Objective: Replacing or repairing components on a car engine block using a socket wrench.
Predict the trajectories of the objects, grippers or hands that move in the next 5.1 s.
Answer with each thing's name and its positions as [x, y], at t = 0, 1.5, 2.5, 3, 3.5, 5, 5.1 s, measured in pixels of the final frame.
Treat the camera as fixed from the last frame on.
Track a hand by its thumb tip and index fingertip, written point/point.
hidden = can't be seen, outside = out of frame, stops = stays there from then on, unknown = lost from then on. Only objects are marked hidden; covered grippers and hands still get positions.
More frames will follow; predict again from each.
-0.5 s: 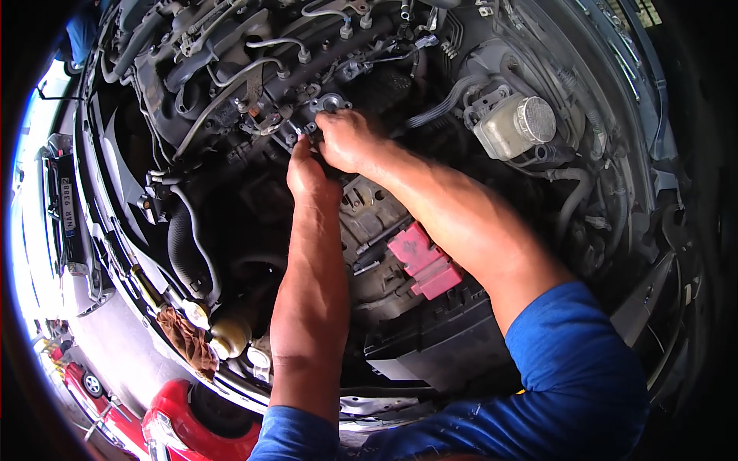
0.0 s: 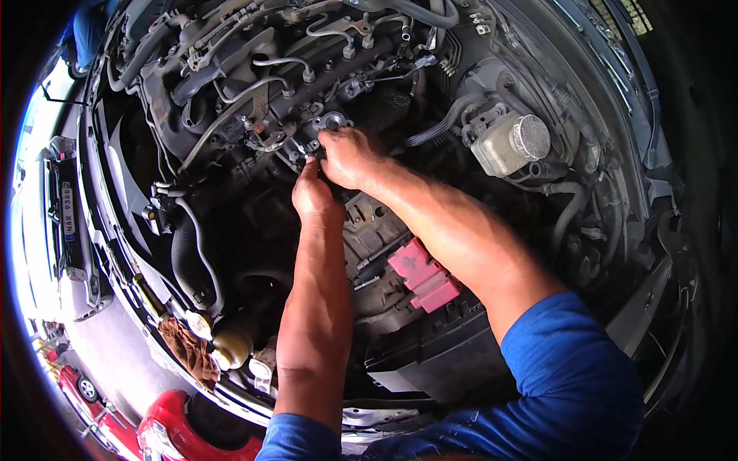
chrome socket with extension bar: hidden hidden hidden hidden hidden [421, 102] [410, 87]
left hand: [308, 158]/[321, 148] [309, 153]/[319, 146] [303, 153]/[326, 139] [303, 156]/[323, 139] [299, 159]/[316, 146] [295, 371]/[265, 355] [292, 363]/[262, 348]
right hand: [325, 156]/[326, 145] [323, 159]/[329, 144] [319, 157]/[324, 145] [321, 158]/[325, 146] [320, 159]/[328, 145] [428, 114]/[430, 106] [422, 100]/[423, 93]

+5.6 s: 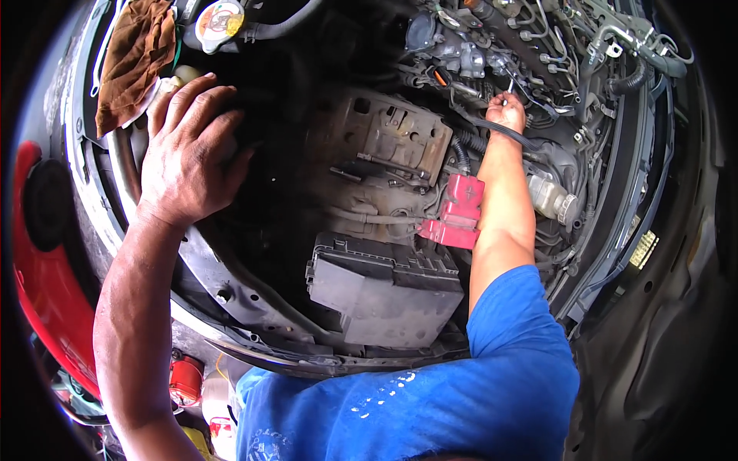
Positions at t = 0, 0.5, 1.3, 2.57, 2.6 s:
chrome socket with extension bar: [509, 91] [507, 89] [495, 137] [392, 161] [393, 159]
left hand: [230, 150]/[236, 108] [228, 148]/[232, 111] [243, 144]/[237, 111] [394, 171]/[399, 154] [393, 170]/[398, 153]
right hand: [504, 90]/[509, 89] [510, 84]/[507, 84] [496, 140]/[493, 139] [620, 229]/[624, 223] [624, 226]/[627, 220]

